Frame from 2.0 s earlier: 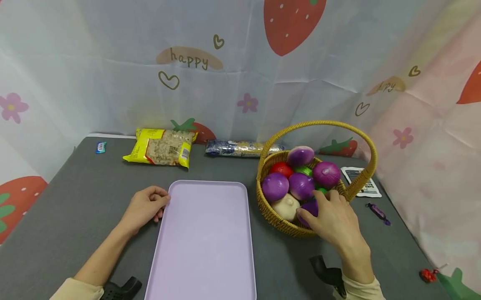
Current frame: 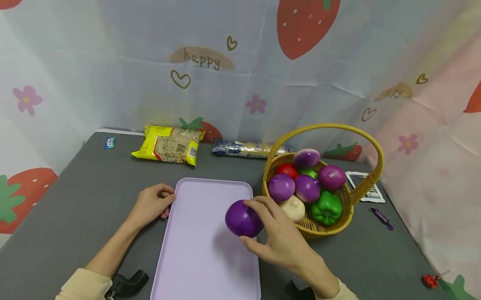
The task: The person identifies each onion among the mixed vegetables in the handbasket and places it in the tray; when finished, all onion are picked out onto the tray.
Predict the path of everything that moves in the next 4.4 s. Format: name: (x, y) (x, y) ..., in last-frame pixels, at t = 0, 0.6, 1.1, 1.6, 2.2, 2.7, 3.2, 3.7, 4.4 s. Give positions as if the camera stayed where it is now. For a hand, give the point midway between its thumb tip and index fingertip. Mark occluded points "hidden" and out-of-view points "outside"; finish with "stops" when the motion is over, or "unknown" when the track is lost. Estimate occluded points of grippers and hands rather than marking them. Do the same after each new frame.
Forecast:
dark purple onion: (244, 218) (198, 208) (199, 211) stops
purple onion: (281, 187) (281, 187) (281, 187) (281, 187) (279, 188) (280, 188) (281, 188) (271, 185) (236, 202)
right hand: (240, 215) (198, 204) (196, 208) (203, 205) (271, 183) (274, 186) (274, 185) (263, 183) (234, 198)

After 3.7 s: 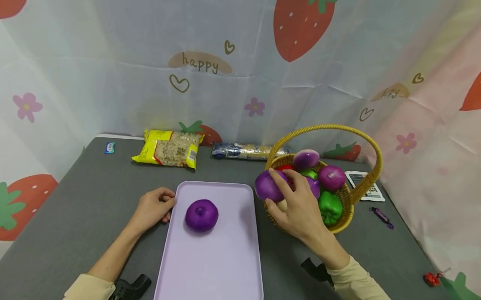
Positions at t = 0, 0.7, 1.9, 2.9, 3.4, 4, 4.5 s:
purple onion: (271, 186) (237, 204) (234, 208) stops
white and purple onion: (306, 159) (306, 159) (306, 159) (305, 160) (303, 160) (302, 159) (284, 191)
right hand: (264, 184) (235, 200) (230, 204) (291, 148) (288, 154) (292, 154) (277, 188)

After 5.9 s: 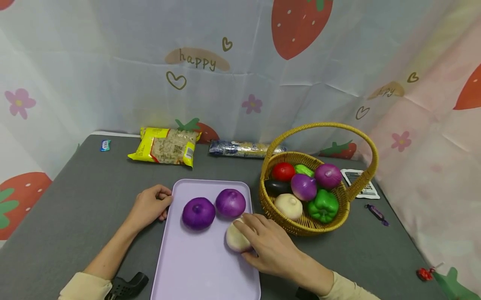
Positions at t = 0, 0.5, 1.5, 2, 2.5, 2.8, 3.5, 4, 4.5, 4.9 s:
purple onion: (304, 187) (304, 187) (302, 187) (302, 187) (296, 183) (259, 212) (236, 278) (238, 278) (239, 278) (243, 276)
right hand: (237, 232) (239, 227) (290, 182) (290, 183) (283, 182) (251, 213) (229, 286) (229, 286) (228, 285) (252, 229)

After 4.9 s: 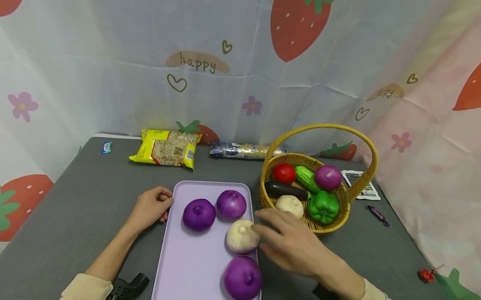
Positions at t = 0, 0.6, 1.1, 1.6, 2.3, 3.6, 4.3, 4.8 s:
magenta onion: (328, 178) (327, 177) (326, 180) (318, 180) (267, 199) (210, 244) stops
right hand: (253, 230) (310, 173) (309, 179) (305, 175) (258, 198) (208, 241) (208, 244) (211, 241)

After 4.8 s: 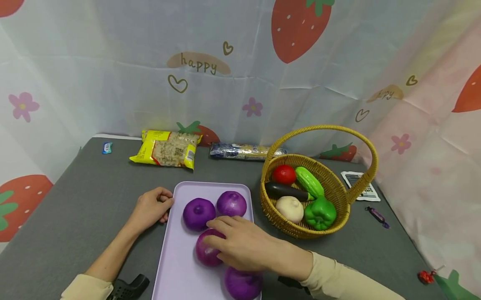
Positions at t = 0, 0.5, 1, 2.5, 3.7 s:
white onion: (289, 209) (289, 209) (289, 209) (209, 277) (200, 284)
right hand: (211, 241) (253, 203) (282, 196) (207, 276) (196, 290)

